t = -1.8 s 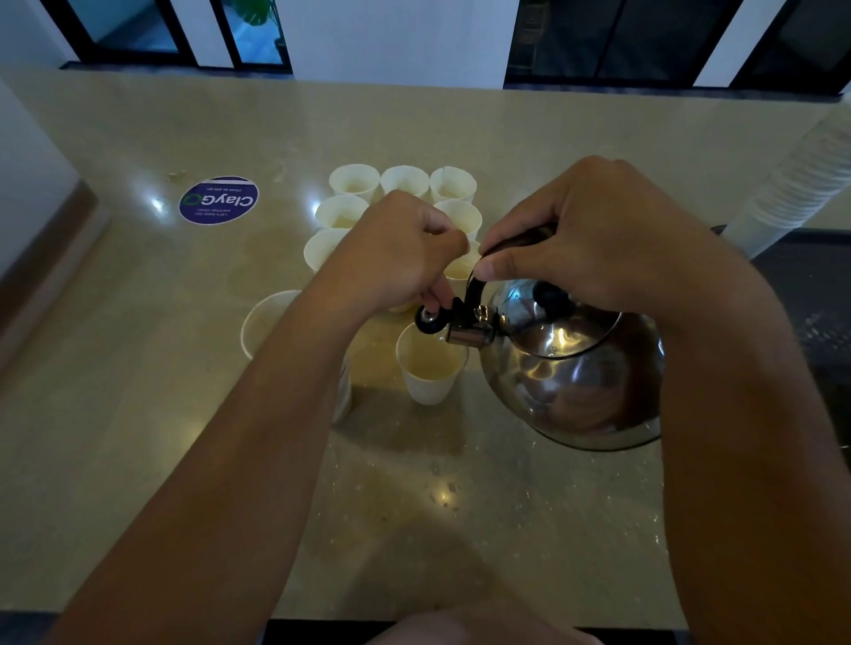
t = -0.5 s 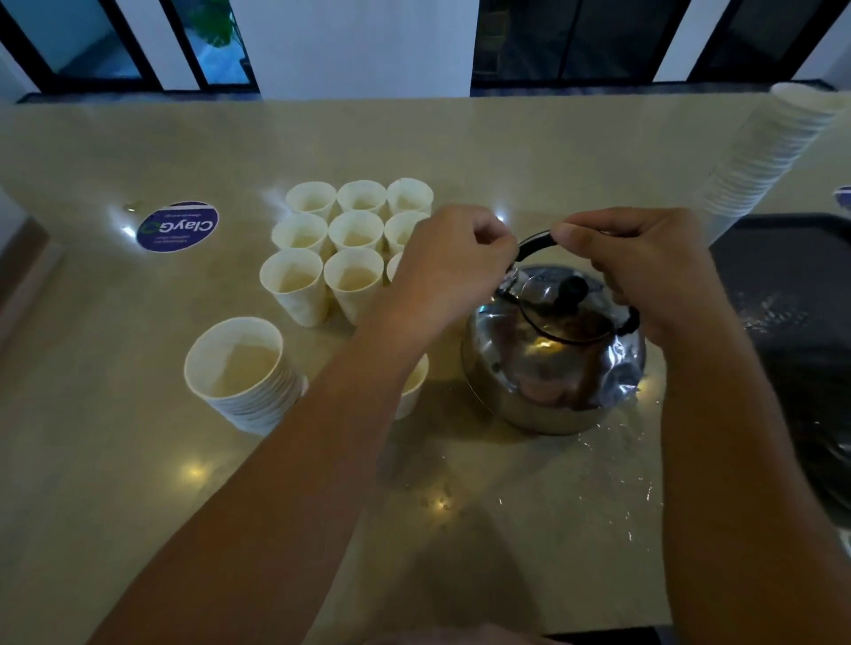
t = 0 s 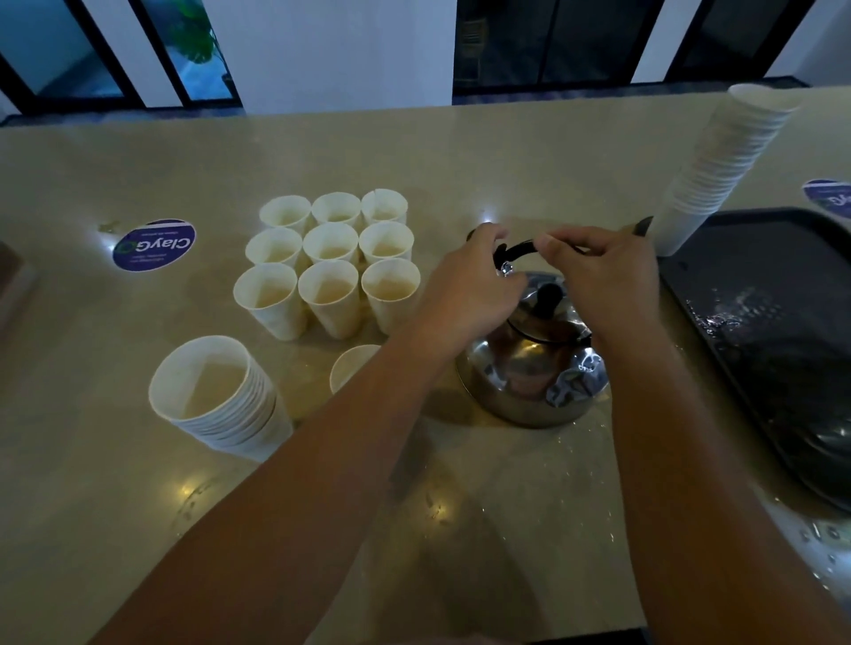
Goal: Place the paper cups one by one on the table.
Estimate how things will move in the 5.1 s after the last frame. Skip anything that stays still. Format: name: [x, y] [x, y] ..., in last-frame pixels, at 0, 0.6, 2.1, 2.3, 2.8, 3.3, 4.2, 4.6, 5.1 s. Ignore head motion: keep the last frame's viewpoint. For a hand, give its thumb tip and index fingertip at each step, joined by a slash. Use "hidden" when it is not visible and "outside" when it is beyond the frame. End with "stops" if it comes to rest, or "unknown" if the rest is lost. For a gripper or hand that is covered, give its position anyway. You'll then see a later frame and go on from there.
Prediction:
steel kettle with black handle: [535, 339] [494, 333] [494, 333] [494, 333] [494, 333] [494, 333] [494, 333] [494, 333] [524, 342]
short stack of paper cups: [221, 400] [221, 400] [221, 400] [221, 400] [240, 404] [269, 403] [176, 415] [228, 444] [228, 444]
white paper cup: [354, 370] [354, 370] [245, 333] [244, 351] stops
white paper cup: hidden hidden hidden hidden [214, 390] [246, 388] [342, 368] stops
left hand: [522, 271]/[509, 225] [372, 413]/[378, 413] [370, 410]/[307, 355] [344, 465]/[340, 409] [311, 413]/[192, 364] [337, 427]/[236, 362] [256, 405]/[86, 362] [355, 330]/[341, 267] [478, 262]/[489, 223]
right hand: [544, 228]/[546, 224] [411, 307]/[417, 325] [280, 321]/[283, 349] [280, 306]/[301, 341] [262, 365]/[301, 390] [301, 359]/[339, 380] [376, 348]/[400, 370] [449, 235]/[468, 273] [534, 242]/[539, 231]

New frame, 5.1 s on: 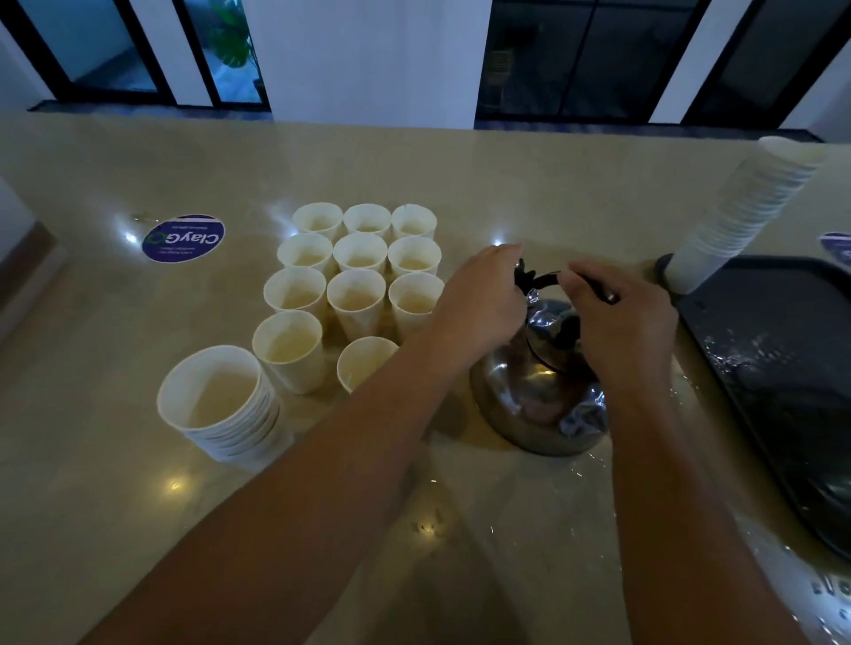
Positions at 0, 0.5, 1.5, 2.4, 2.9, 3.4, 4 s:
steel kettle with black handle: [548, 366] [560, 367] [485, 382] [479, 376] [483, 378] [485, 380] [495, 383]
left hand: [509, 283]/[521, 247] [477, 243]/[499, 235] [401, 264]/[409, 283] [372, 269]/[398, 285] [374, 266]/[398, 285] [375, 270]/[397, 288] [384, 259]/[411, 275]
right hand: [567, 269]/[571, 259] [539, 253]/[544, 242] [390, 289]/[391, 273] [372, 297]/[375, 280] [372, 298]/[376, 281] [374, 299]/[375, 283] [413, 289]/[415, 271]

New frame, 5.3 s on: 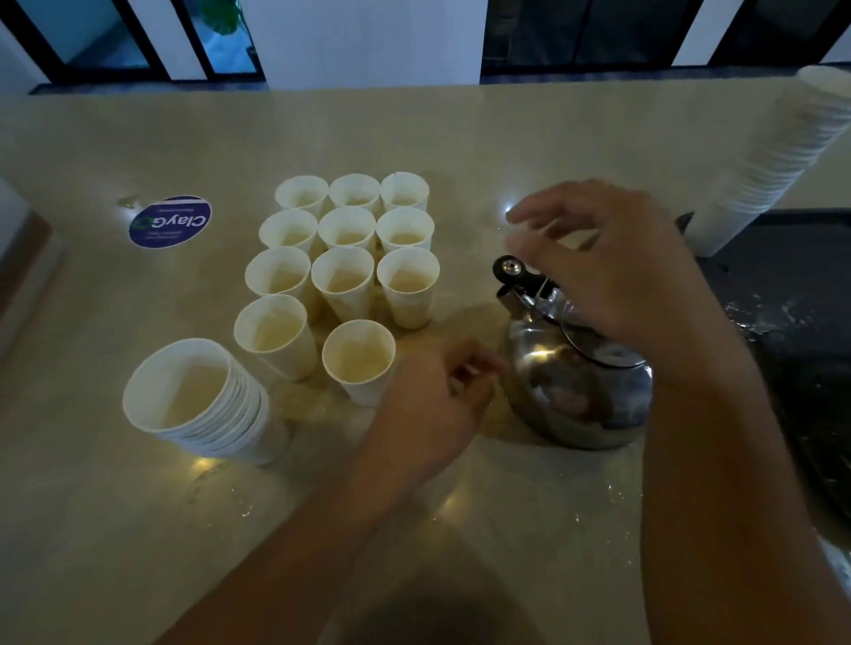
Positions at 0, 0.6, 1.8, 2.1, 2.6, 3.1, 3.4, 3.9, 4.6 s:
short stack of paper cups: [203, 403] [203, 403] [203, 403] [203, 403] [252, 421] [254, 428] [226, 389] [213, 392] [213, 392]
white paper cup: [360, 360] [360, 360] [326, 340] [330, 337] [337, 332] stops
white paper cup: hidden hidden hidden [175, 388] [289, 396] [284, 369] [386, 277] [410, 343] [409, 340]
left hand: [490, 376]/[512, 370] [367, 436]/[350, 404] [317, 468]/[330, 441] [229, 460]/[128, 434] [331, 440]/[258, 358] [332, 436]/[261, 353] [307, 413]/[189, 357] [241, 408]/[122, 355] [443, 427]/[460, 394]
right hand: [510, 231]/[508, 217] [384, 344]/[390, 358] [281, 309]/[318, 346] [213, 367]/[238, 373] [302, 367]/[319, 373] [315, 336]/[329, 343] [433, 259]/[435, 276] [441, 326]/[439, 323] [464, 265]/[473, 273]

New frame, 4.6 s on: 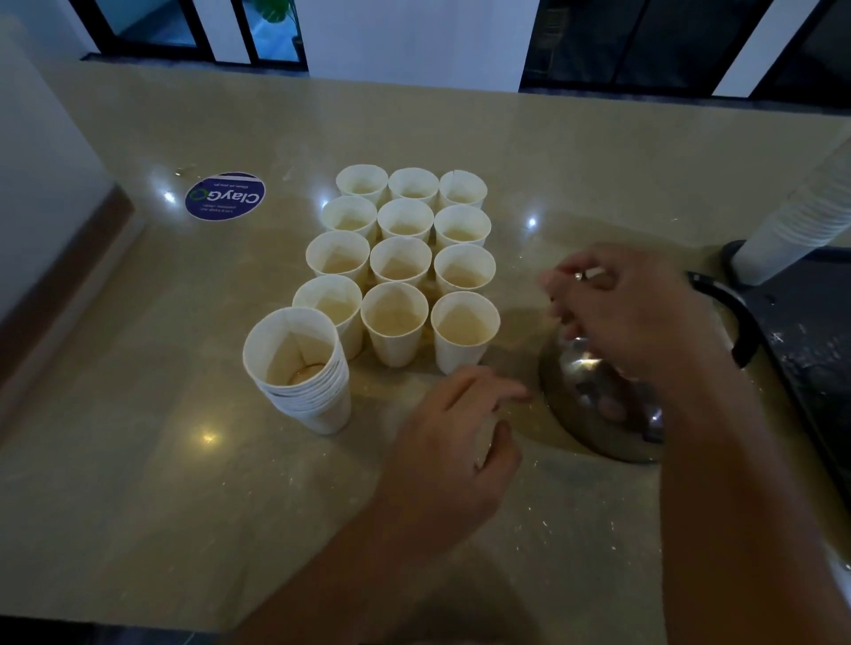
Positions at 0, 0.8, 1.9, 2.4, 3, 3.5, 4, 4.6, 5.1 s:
steel kettle with black handle: [618, 379] [705, 368] [658, 319] [631, 309] [624, 313] [623, 319] [622, 333] [639, 358] [624, 354]
left hand: [512, 421]/[530, 390] [599, 361]/[595, 298] [472, 263]/[500, 248] [464, 265]/[491, 256] [464, 269]/[493, 262] [464, 271]/[494, 266] [482, 261]/[515, 248] [586, 285]/[583, 292] [578, 305]/[593, 237]
right hand: [541, 266]/[548, 274] [689, 273]/[694, 266] [553, 204]/[556, 187] [515, 211]/[521, 194] [512, 216]/[514, 197] [513, 222]/[517, 204] [570, 191]/[579, 201] [703, 227]/[699, 278] [678, 198]/[683, 210]

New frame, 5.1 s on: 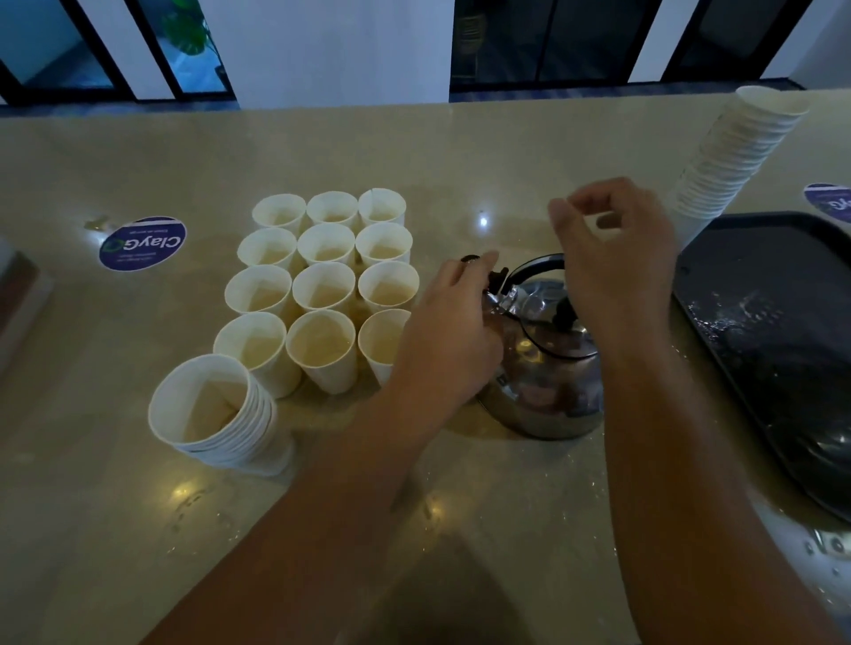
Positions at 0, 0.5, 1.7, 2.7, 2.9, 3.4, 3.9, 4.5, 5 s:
short stack of paper cups: [219, 415] [219, 415] [272, 422] [112, 424] [110, 423] [110, 427] [114, 437] stops
white paper cup: hidden hidden [296, 387] [237, 382] [237, 425] [243, 418] [236, 419] stops
left hand: [490, 309]/[494, 241] [244, 455]/[165, 423] [315, 444]/[238, 382] [206, 433]/[48, 411] [205, 438]/[41, 410] [196, 438]/[21, 414] [126, 444]/outside [467, 273]/[482, 261] [502, 283]/[515, 286]
right hand: [557, 197]/[564, 207] [288, 326]/[291, 331] [315, 380]/[314, 378] [259, 360]/[265, 353] [255, 400]/[258, 395] [260, 388]/[263, 389] [241, 372]/[267, 370] [530, 197]/[521, 225] [545, 248]/[547, 249]

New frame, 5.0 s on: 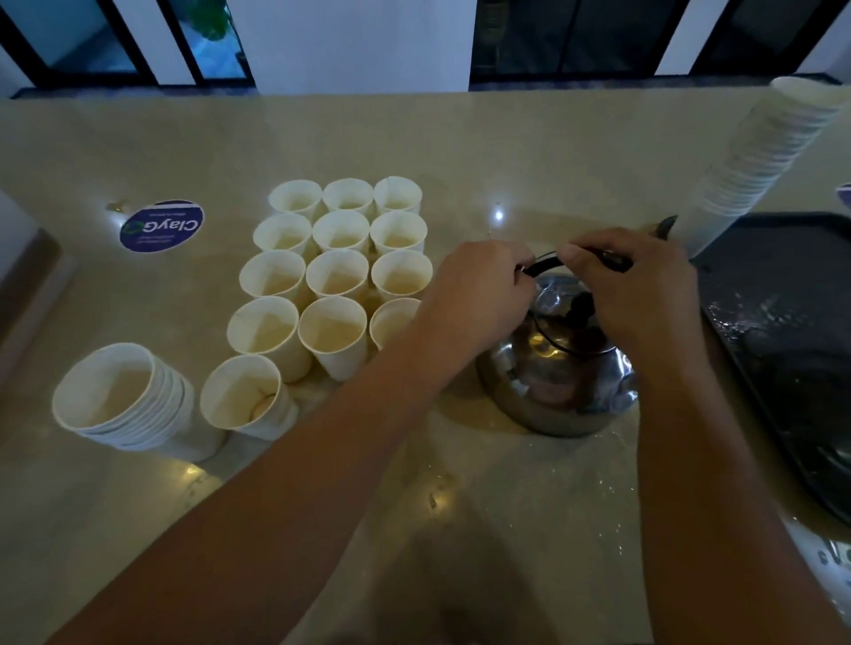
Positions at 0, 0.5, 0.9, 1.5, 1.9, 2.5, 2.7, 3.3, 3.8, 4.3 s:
steel kettle with black handle: [558, 348] [577, 352] [491, 389] [352, 413] [319, 409] [308, 387] [304, 386] [307, 384] [312, 387] [318, 385]
left hand: [519, 275]/[531, 278] [525, 237]/[517, 203] [392, 227]/[378, 192] [190, 296]/[203, 246] [157, 315]/[177, 273] [151, 321]/[177, 279] [143, 321]/[174, 279] [130, 323]/[172, 279] [136, 332]/[179, 283] [147, 323]/[182, 275]
right hand: [565, 240]/[567, 241] [545, 198]/[548, 191] [377, 199]/[389, 204] [140, 279]/[183, 262] [79, 326]/[126, 292] [71, 333]/[105, 296] [71, 334]/[102, 295] [75, 325]/[102, 291] [68, 333]/[104, 301] [96, 319]/[123, 285]

